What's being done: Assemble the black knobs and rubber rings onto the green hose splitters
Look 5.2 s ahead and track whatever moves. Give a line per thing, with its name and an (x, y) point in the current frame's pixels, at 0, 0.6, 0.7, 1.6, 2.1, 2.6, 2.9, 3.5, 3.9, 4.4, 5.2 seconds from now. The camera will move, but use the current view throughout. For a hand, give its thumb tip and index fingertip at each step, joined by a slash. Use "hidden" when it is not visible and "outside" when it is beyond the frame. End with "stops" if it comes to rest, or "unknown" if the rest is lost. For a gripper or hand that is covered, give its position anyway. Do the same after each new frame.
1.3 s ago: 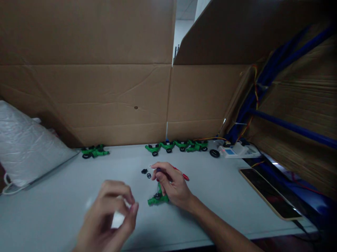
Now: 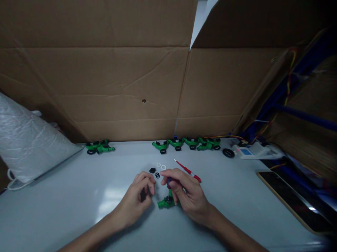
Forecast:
green Y-shaped hose splitter: (168, 202) (168, 202) (168, 202) (172, 206) (171, 209) (170, 208) (171, 207) (171, 209) (171, 209) (172, 210) (170, 202)
purple-handled screwdriver: (170, 184) (169, 187) (169, 187) (171, 186) (164, 189) (168, 187) (170, 187) (168, 188) (167, 189) (165, 190) (179, 171)
left hand: (146, 199)/(153, 197) (145, 199)/(152, 199) (144, 197)/(151, 200) (169, 210)/(168, 203) (170, 214)/(170, 206) (171, 214)/(173, 212) (170, 213)/(171, 207) (169, 214)/(170, 205) (170, 215)/(173, 210) (169, 215)/(172, 211) (166, 209)/(167, 203)
right hand: (171, 185)/(161, 176) (169, 189)/(160, 178) (170, 189)/(160, 179) (165, 191)/(167, 185) (167, 185)/(156, 184) (165, 191)/(166, 187) (165, 193)/(169, 187) (167, 190)/(159, 181) (167, 187)/(160, 185) (163, 193)/(159, 193) (177, 173)/(176, 167)

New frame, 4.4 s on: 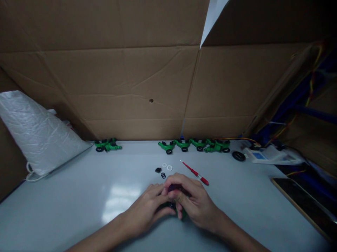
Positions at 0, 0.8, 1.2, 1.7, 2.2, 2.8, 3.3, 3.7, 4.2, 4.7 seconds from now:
green Y-shaped hose splitter: (177, 209) (176, 202) (171, 199) stops
purple-handled screwdriver: (172, 190) (187, 171) (195, 157) (192, 159) (191, 161) (194, 161) (193, 161) (192, 161) (193, 162) (195, 158)
black threaded collar ring: hidden (200, 192) (200, 192) (201, 190) (192, 195) stops
left hand: (175, 215)/(178, 211) (172, 208)/(173, 202) (159, 196)/(162, 189) (134, 173)/(142, 169) (130, 168)/(135, 166) (130, 169)/(141, 165) (129, 167)/(137, 167) (127, 168)/(137, 169) (126, 168)/(135, 168) (123, 168)/(134, 163)
right hand: (170, 192)/(165, 192) (184, 173)/(183, 166) (189, 154)/(189, 150) (189, 161)/(188, 156) (187, 164)/(186, 159) (190, 163)/(188, 157) (189, 164)/(187, 158) (189, 165)/(186, 158) (189, 165)/(186, 158) (192, 162)/(191, 155)

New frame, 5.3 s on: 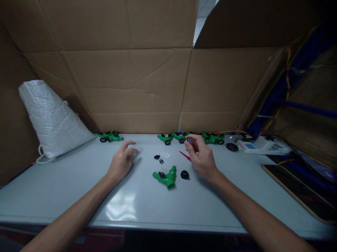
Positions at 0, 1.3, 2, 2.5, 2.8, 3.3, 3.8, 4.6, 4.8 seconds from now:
green Y-shaped hose splitter: (167, 178) (167, 178) (165, 171) (164, 171) (166, 170) (163, 161) (160, 157) (161, 155) (159, 153)
purple-handled screwdriver: (190, 141) hidden (183, 147) (183, 140) (187, 138) (181, 146) (187, 152) (198, 165) (201, 168)
small black knob: (157, 157) (168, 152) (174, 152) (175, 144) (176, 142) (173, 149) (172, 157) (171, 143) (170, 144)
left hand: (128, 157)/(138, 155) (149, 153)/(151, 157) (159, 172)/(161, 167) (167, 183)/(164, 170) (168, 179)/(164, 171) (164, 168)/(160, 162) (161, 163)/(157, 159) (160, 158)/(158, 157) (160, 159)/(156, 156)
right hand: (187, 144)/(186, 139) (173, 153)/(172, 155) (175, 153)/(179, 157) (178, 145)/(181, 148) (179, 143)/(183, 146) (174, 149)/(174, 149) (173, 160)/(172, 159) (173, 145)/(170, 141) (172, 146)/(168, 142)

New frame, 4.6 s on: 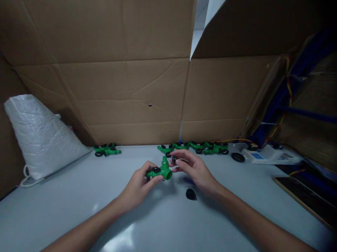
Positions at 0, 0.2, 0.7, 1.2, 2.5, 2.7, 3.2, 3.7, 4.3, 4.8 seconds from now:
green Y-shaped hose splitter: (163, 171) (160, 169) (158, 166) (159, 165) (163, 170) (163, 171) (164, 175) (163, 177) stops
purple-handled screwdriver: (206, 183) (211, 188) stops
small black knob: (174, 159) (173, 160) (172, 161) (173, 160) (170, 170) stops
left hand: (162, 176)/(159, 173) (162, 177)/(157, 173) (159, 169)/(154, 165) (158, 169)/(156, 163) (160, 180)/(162, 170) (160, 181)/(163, 171) (162, 187)/(164, 177) (162, 189)/(162, 181) (160, 185)/(163, 164) (160, 186)/(163, 166)
right hand: (176, 160)/(172, 155) (175, 162)/(170, 157) (175, 162)/(170, 158) (174, 160)/(170, 157) (169, 167)/(170, 174) (169, 168)/(169, 175) (169, 168)/(171, 176) (169, 171)/(171, 177) (170, 171)/(171, 177) (169, 176)/(169, 179)

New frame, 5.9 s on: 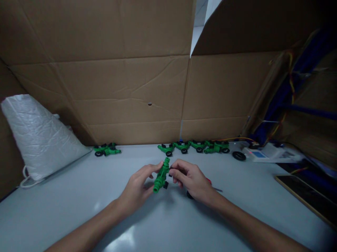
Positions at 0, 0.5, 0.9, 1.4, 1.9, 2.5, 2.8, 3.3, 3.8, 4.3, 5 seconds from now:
green Y-shaped hose splitter: (162, 175) (162, 176) (164, 172) (161, 172) (161, 174) (163, 180) (164, 196) stops
small black knob: (171, 170) (171, 172) (170, 170) (166, 175) (166, 177) (168, 182) (169, 192) stops
left hand: (159, 184)/(163, 166) (163, 186)/(166, 166) (164, 177)/(167, 176) (165, 177)/(163, 177) (166, 180)/(163, 179) (167, 188)/(158, 160) (174, 214)/(168, 193) (172, 206)/(168, 192) (160, 176)/(160, 178) (161, 178)/(160, 183) (151, 165)/(152, 168)
right hand: (169, 170)/(172, 177) (169, 171)/(173, 177) (171, 165)/(170, 170) (166, 174)/(166, 176) (167, 176)/(169, 178) (168, 182)/(169, 182) (168, 190)/(169, 194) (175, 174)/(176, 176) (181, 169)/(179, 172) (174, 179)/(166, 178) (189, 159)/(183, 158)

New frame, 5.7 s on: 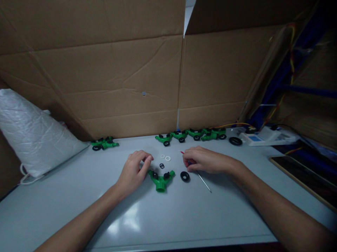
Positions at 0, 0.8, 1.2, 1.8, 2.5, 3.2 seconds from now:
left hand: (151, 158)/(152, 163) (152, 159)/(153, 164) (156, 164)/(156, 168) (151, 160)/(153, 164) (154, 162)/(154, 167) (154, 162)/(154, 167)
right hand: (189, 169)/(190, 169) (180, 159)/(184, 162) (169, 165)/(169, 168) (166, 172)/(165, 176) (167, 175)/(167, 180) (168, 174)/(167, 179)

